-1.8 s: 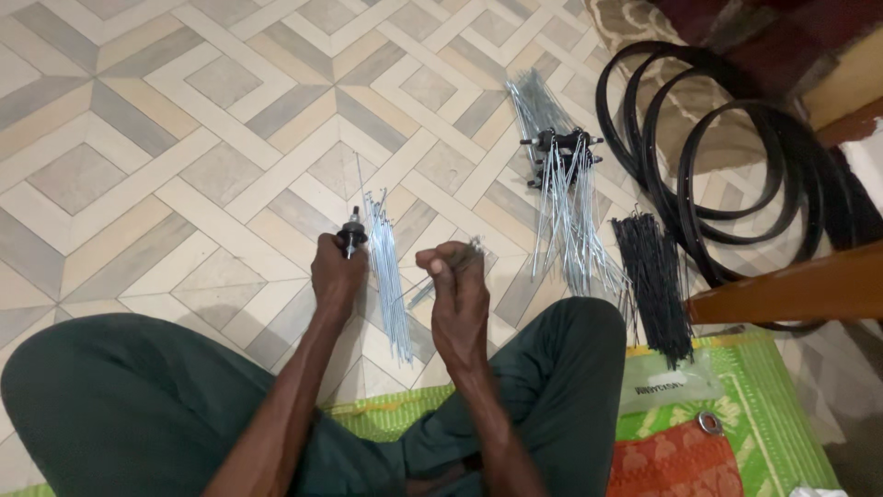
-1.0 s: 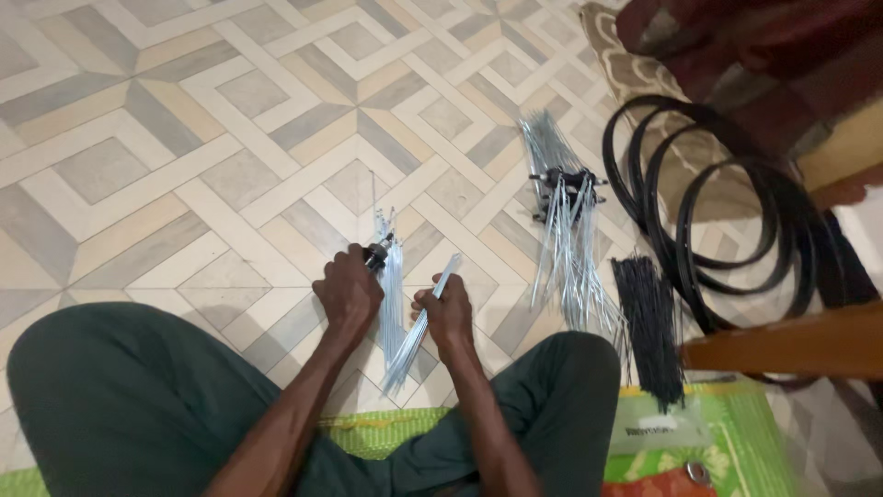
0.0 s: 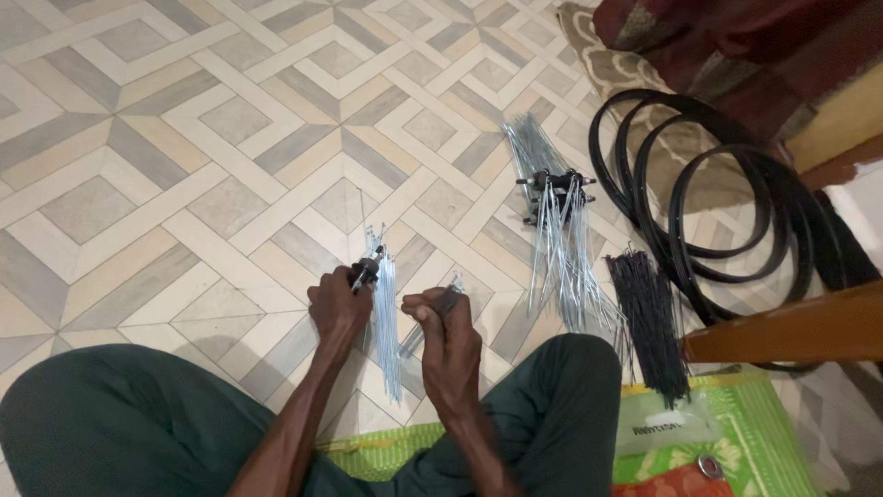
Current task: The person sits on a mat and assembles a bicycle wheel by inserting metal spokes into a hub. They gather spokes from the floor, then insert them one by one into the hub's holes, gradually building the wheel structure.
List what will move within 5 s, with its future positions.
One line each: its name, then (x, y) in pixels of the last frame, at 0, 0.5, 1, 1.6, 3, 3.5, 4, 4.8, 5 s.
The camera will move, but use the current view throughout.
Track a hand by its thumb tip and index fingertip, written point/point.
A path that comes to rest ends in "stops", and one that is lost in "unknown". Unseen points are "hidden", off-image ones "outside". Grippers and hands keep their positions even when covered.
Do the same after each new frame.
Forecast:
black bicycle wheel hub: (366, 272) (368, 273) (364, 268) (372, 259) (420, 207) (421, 211) (419, 218) (428, 227) (428, 228)
bunch of silver spokes: (433, 316) (433, 315) (430, 323) (448, 322) (596, 160) (583, 174) (618, 127) (548, 147) (555, 142)
left hand: (368, 290)/(353, 280) (372, 288)/(357, 279) (370, 279)/(354, 275) (379, 274)/(367, 271) (408, 220)/(424, 205) (413, 226)/(431, 206) (409, 227)/(432, 206) (419, 237)/(440, 229) (419, 238)/(442, 225)
right hand: (425, 309)/(422, 302) (413, 321)/(415, 306) (420, 319)/(421, 305) (439, 314)/(439, 304) (535, 170)/(551, 142) (527, 179)/(533, 158) (551, 157)/(555, 129) (502, 182)/(496, 175) (512, 177)/(505, 145)

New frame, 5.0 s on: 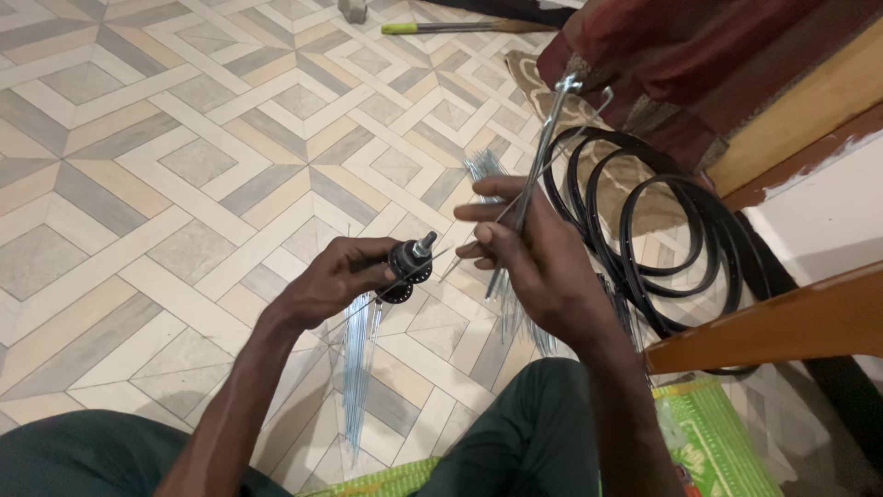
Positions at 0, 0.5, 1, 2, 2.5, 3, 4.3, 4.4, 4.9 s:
black bicycle wheel hub: (407, 265) (410, 266) (404, 255) (407, 248) (411, 250) (414, 255) (414, 240) stops
bunch of silver spokes: (528, 191) (540, 188) (503, 208) (566, 212) (564, 211) (472, 211) (556, 183) (555, 181) (478, 227)
left hand: (399, 275)/(420, 262) (401, 276)/(421, 259) (395, 270)/(411, 250) (399, 265)/(402, 239) (399, 267)/(401, 244) (403, 270)/(405, 248) (408, 264)/(394, 242) stops
right hand: (491, 222)/(483, 192) (496, 216)/(494, 189) (488, 244)/(474, 236) (523, 219)/(534, 197) (516, 221)/(522, 208) (462, 248)/(464, 234) (503, 195)/(512, 183) (499, 199)/(506, 189) (470, 239)/(461, 229)

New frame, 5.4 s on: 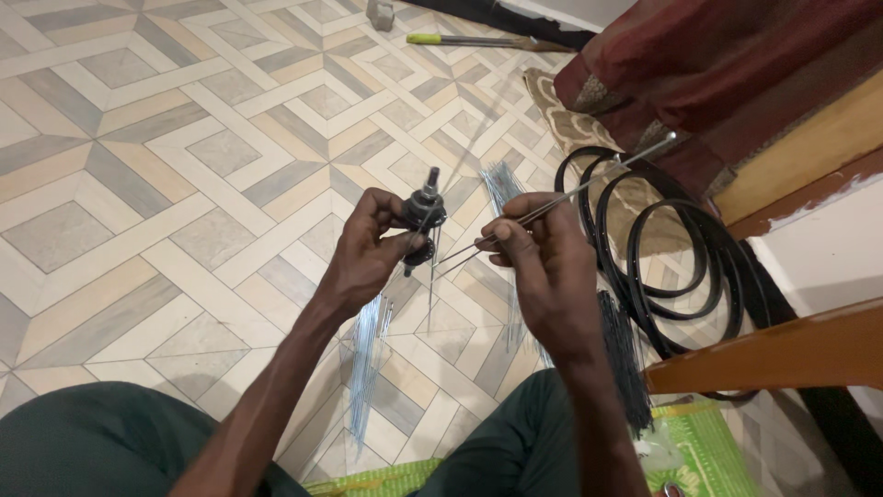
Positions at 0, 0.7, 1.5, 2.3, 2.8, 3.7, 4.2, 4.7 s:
black bicycle wheel hub: (422, 218) (429, 222) (434, 225) (414, 205) (383, 188) (385, 190) (396, 195) (403, 204)
bunch of silver spokes: (555, 203) (551, 199) (516, 196) hidden hidden hidden hidden hidden
small bunch of silver spokes: hidden hidden hidden hidden hidden (479, 333) (468, 344) (566, 233)
left hand: (416, 239)/(406, 215) (417, 243)/(411, 221) (421, 246)/(415, 222) (402, 230)/(395, 203) (374, 214)/(363, 188) (372, 212)/(370, 185) (382, 213)/(384, 185) (385, 220)/(399, 192)
right hand: (506, 224)/(508, 214) (495, 217)/(498, 208) (469, 216)/(473, 213) (453, 269)/(469, 244) (361, 360)/(382, 343) (455, 335)/(448, 326) (443, 349)/(439, 341) (520, 252)/(523, 236)

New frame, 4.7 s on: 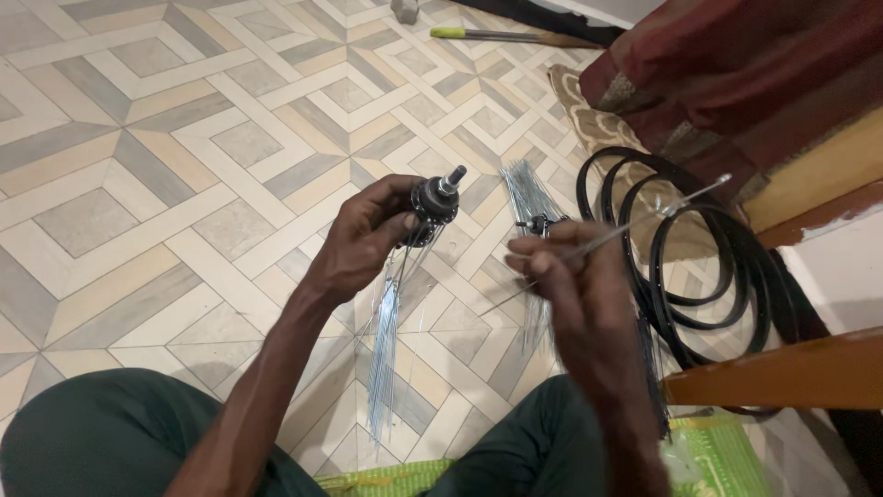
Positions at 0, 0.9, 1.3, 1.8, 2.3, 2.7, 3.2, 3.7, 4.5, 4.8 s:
black bicycle wheel hub: (433, 204) (444, 215) (443, 217) (445, 220) (445, 225) (450, 230) (435, 226) (442, 235) (442, 230) (393, 209)
small bunch of silver spokes: (600, 242) (570, 225) (547, 227) (577, 224) (530, 238) (579, 231) hidden hidden hidden hidden
left hand: (414, 220)/(430, 192) (425, 228)/(443, 202) (426, 231)/(442, 205) (427, 234)/(446, 209) (430, 236)/(449, 214) (430, 244)/(453, 218) (421, 240)/(443, 211) (422, 245)/(443, 216) (395, 189)/(438, 207) (404, 233)/(399, 225)
right hand: (552, 259)/(554, 243) (515, 230)/(530, 220) (489, 239)/(498, 226) (545, 215)/(552, 208) (504, 238)/(506, 227) (543, 218)/(557, 201) (421, 351)/(438, 328) (447, 304)/(434, 298) (493, 358)/(488, 338) (467, 331)/(486, 298)

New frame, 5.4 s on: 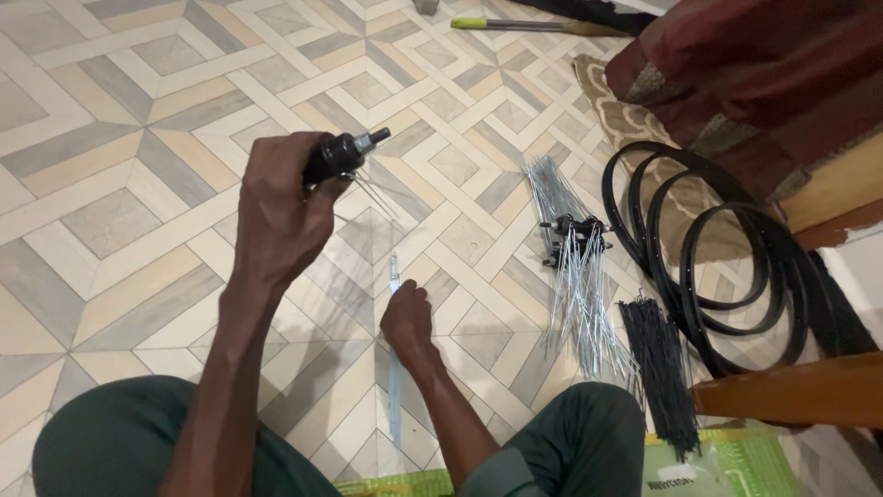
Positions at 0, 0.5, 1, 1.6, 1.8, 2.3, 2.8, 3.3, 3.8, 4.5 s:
black bicycle wheel hub: (335, 156) (366, 182) (392, 191) (400, 205) (400, 207) (370, 177) (411, 189) (438, 212) (443, 219) (449, 220)
bunch of silver spokes: (395, 345) (429, 349) (444, 338) (503, 330) (499, 343) (519, 353) (649, 267) (613, 206) (555, 226) (708, 172)
left hand: (343, 182)/(332, 147) (363, 197)/(366, 161) (382, 210)/(389, 175) (389, 223)/(408, 187) (395, 221)/(405, 180) (367, 195)/(367, 161) (400, 214)/(418, 177) (428, 231)/(449, 195) (435, 236)/(455, 206) (437, 243)/(465, 215)
right hand: (386, 309)/(410, 291) (433, 307)/(439, 313) (457, 293)/(453, 291) (511, 304)/(514, 290) (505, 316)/(500, 307) (508, 341)/(509, 328) (600, 269)/(595, 253) (563, 207)/(574, 180) (521, 242)/(513, 231) (634, 185)/(647, 150)

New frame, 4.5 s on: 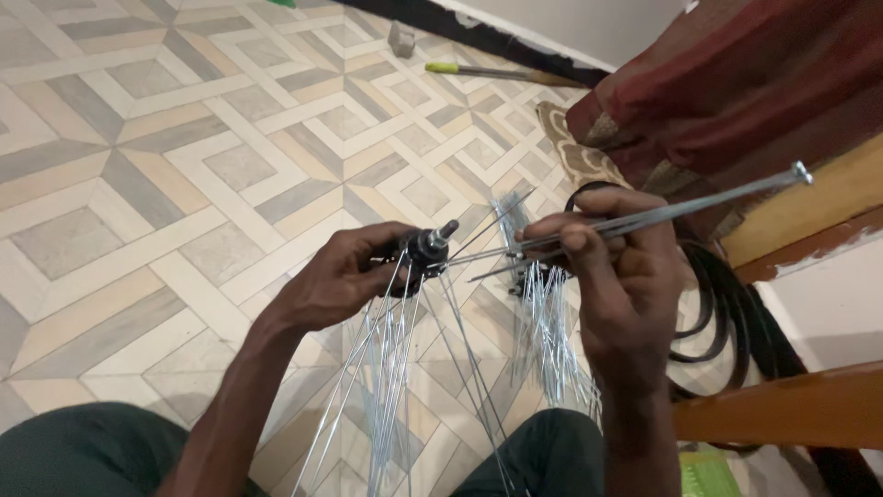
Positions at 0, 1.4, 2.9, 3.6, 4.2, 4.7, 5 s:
black bicycle wheel hub: (421, 253) (412, 257) (430, 276) (358, 203) (315, 192) (347, 200) (363, 207)
bunch of silver spokes: (635, 221) (629, 226) (553, 238) hidden hidden hidden hidden
small bunch of silver spokes: hidden hidden hidden hidden (404, 402) (448, 396) (419, 404)
left hand: (410, 274)/(436, 249) (407, 277)/(415, 244) (415, 291)/(435, 269) (360, 230)/(353, 196) (322, 213)/(308, 192) (348, 225)/(339, 197) (362, 234)/(355, 203)
right hand: (578, 228)/(588, 200) (585, 238)/(588, 213) (493, 254)/(504, 227) (419, 365)/(440, 371) (407, 356)/(405, 352) (442, 393)/(438, 375) (405, 415)/(405, 406)

